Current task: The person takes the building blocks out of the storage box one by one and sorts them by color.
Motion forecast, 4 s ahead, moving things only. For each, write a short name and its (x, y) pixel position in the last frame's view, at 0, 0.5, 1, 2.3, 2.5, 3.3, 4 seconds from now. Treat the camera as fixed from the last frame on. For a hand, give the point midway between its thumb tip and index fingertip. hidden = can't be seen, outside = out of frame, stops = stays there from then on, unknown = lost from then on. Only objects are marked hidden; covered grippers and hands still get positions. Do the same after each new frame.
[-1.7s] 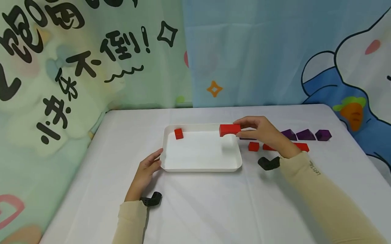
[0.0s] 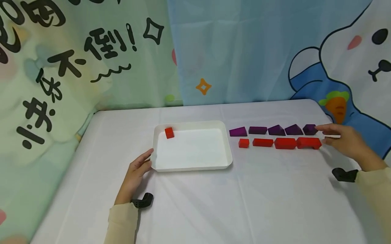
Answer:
small red cube block: (169, 133) (169, 133) (169, 133) (168, 131) (169, 132) (207, 132) (290, 131)
right hand: (325, 134) (283, 119) (237, 119) (184, 129) (184, 130) (220, 129) (300, 130)

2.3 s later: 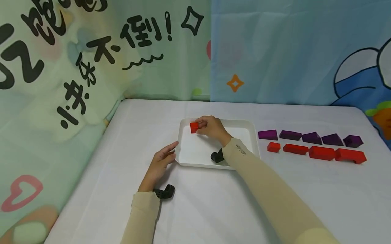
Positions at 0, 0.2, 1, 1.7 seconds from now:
small red cube block: (194, 127) (194, 128) (238, 132) (335, 141)
right hand: (209, 126) (209, 127) (251, 130) (344, 141)

